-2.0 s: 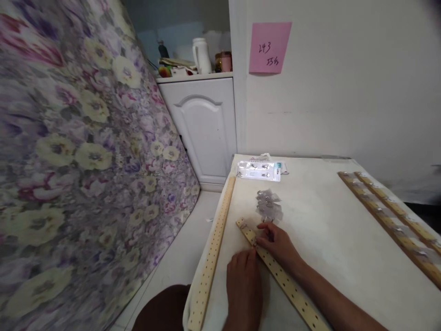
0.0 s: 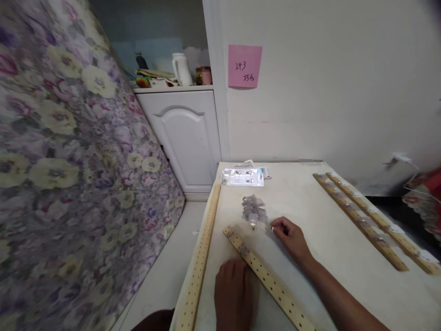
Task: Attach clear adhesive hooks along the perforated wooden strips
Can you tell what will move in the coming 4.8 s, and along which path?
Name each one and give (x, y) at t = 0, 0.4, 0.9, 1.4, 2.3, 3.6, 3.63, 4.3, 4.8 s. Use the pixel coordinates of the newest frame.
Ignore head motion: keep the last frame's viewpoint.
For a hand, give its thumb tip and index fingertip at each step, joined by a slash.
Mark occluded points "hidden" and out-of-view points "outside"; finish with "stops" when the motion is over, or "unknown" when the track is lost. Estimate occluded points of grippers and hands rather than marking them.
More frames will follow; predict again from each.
clear adhesive hook: (271, 228) (266, 263) (263, 275) (263, 278) (262, 268) stops
left hand: (244, 272)/(249, 271) (264, 285)/(266, 280) (257, 277)/(262, 295) (257, 276)/(264, 297) (259, 284)/(256, 270) (256, 305)/(262, 279) stops
right hand: (275, 228)/(273, 227) (272, 260)/(267, 262) (274, 279)/(265, 279) (273, 271)/(267, 265) (267, 265)/(267, 259) (269, 261)/(266, 257) (269, 261)/(266, 257) (269, 260)/(266, 256) (264, 263)/(264, 255)

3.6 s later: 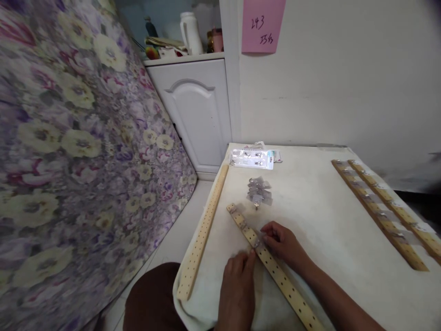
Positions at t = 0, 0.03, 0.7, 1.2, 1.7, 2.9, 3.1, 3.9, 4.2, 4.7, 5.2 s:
clear adhesive hook: hidden hidden hidden hidden hidden (267, 258) (271, 265) (273, 269) (274, 265) stops
left hand: (248, 272)/(256, 252) (248, 272)/(256, 252) (247, 273)/(258, 252) (248, 272)/(258, 251) (246, 272)/(257, 251) (267, 263)/(267, 253) (273, 271)/(274, 271) (270, 280)/(266, 272) (266, 276)/(264, 267) stops
right hand: (265, 238)/(263, 234) (265, 238)/(263, 234) (266, 237)/(263, 234) (261, 239)/(261, 233) (259, 240)/(261, 233) (272, 255)/(276, 259) (271, 270)/(277, 272) (281, 265)/(280, 259) (282, 261)/(279, 256) (284, 261)/(279, 253) (286, 261)/(281, 254)

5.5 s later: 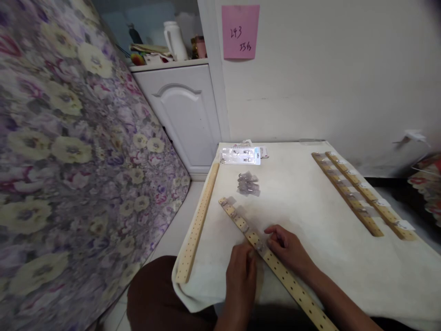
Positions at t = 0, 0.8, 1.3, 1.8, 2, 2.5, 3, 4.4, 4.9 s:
perforated wooden strip: (269, 257) (269, 257) (269, 257) (269, 257) (269, 257) (269, 257) (267, 255) (256, 238) (256, 238)
clear adhesive hook: (262, 245) (262, 246) (262, 246) (261, 246) (261, 245) (262, 247) (249, 226) stops
left hand: (252, 258)/(256, 252) (250, 275)/(260, 256) (251, 275)/(260, 256) (251, 273)/(261, 256) (252, 273)/(261, 255) (251, 272)/(260, 255) (246, 275)/(257, 258) (245, 271)/(255, 259) unknown
right hand: (271, 242)/(266, 236) (272, 241)/(267, 236) (272, 241)/(267, 237) (267, 244)/(264, 233) (266, 244)/(263, 236) (264, 245)/(261, 232) (290, 291)/(292, 275) (272, 230)/(268, 224) (249, 185)/(243, 176)

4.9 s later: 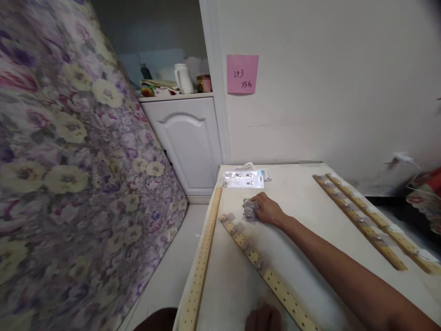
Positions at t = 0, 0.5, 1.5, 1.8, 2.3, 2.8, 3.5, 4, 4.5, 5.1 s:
clear adhesive hook: hidden hidden hidden (317, 252) (312, 236) (317, 232) (294, 278) (286, 287) stops
clear adhesive hook: hidden (284, 239) (303, 248) stops
clear adhesive hook: hidden hidden (309, 234) (305, 221) stops
right hand: (258, 212)/(250, 201) (300, 243)/(295, 241) (334, 251)/(323, 240) (333, 254)/(324, 252) (321, 239)/(319, 243) (328, 233)/(326, 237) (297, 277)/(296, 274) (294, 284)/(284, 272) stops

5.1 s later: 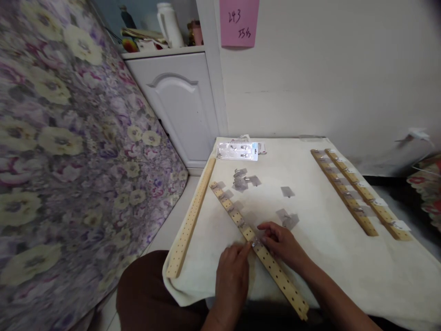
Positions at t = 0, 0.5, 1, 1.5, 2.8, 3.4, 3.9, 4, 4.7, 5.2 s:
clear adhesive hook: (291, 221) (291, 221) (291, 221) (291, 221) (296, 227) (290, 255) (284, 274) (278, 274) (275, 266) (275, 265)
left hand: (243, 259)/(252, 243) (243, 260)/(253, 244) (243, 259)/(252, 245) (243, 258)/(253, 245) (245, 257)/(249, 243) (269, 267)/(273, 260) (275, 280)/(267, 265) (275, 280)/(265, 265) (264, 279)/(266, 271) (264, 275)/(269, 270)
right hand: (263, 239)/(258, 231) (264, 239)/(259, 231) (261, 240)/(258, 231) (259, 240)/(257, 229) (300, 226)/(300, 226) (304, 257)/(301, 260) (293, 274)/(285, 264) (286, 277)/(282, 264) (280, 259)/(274, 255) (280, 258)/(275, 254)

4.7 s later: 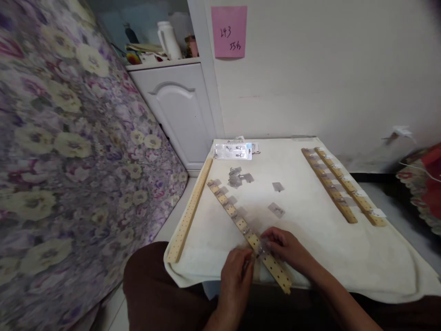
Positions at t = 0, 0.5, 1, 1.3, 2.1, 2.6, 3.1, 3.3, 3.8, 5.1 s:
clear adhesive hook: (276, 210) (276, 210) (276, 210) (276, 210) (276, 210) (276, 210) (276, 210) (276, 210) (275, 209) (269, 246)
left hand: (252, 261)/(255, 254) (253, 257)/(258, 254) (254, 256)/(258, 253) (255, 256)/(258, 252) (256, 256)/(259, 252) (256, 254)/(259, 256) (256, 255)/(259, 257) (255, 255)/(259, 256) (250, 253)/(254, 248) (278, 258)/(274, 254)
right hand: (267, 244)/(263, 241) (268, 244)/(264, 241) (268, 244)/(264, 242) (269, 244)/(264, 242) (269, 244)/(266, 242) (266, 245)/(266, 242) (264, 247)/(264, 238) (264, 247)/(263, 237) (286, 215)/(286, 213) (274, 262)/(281, 255)

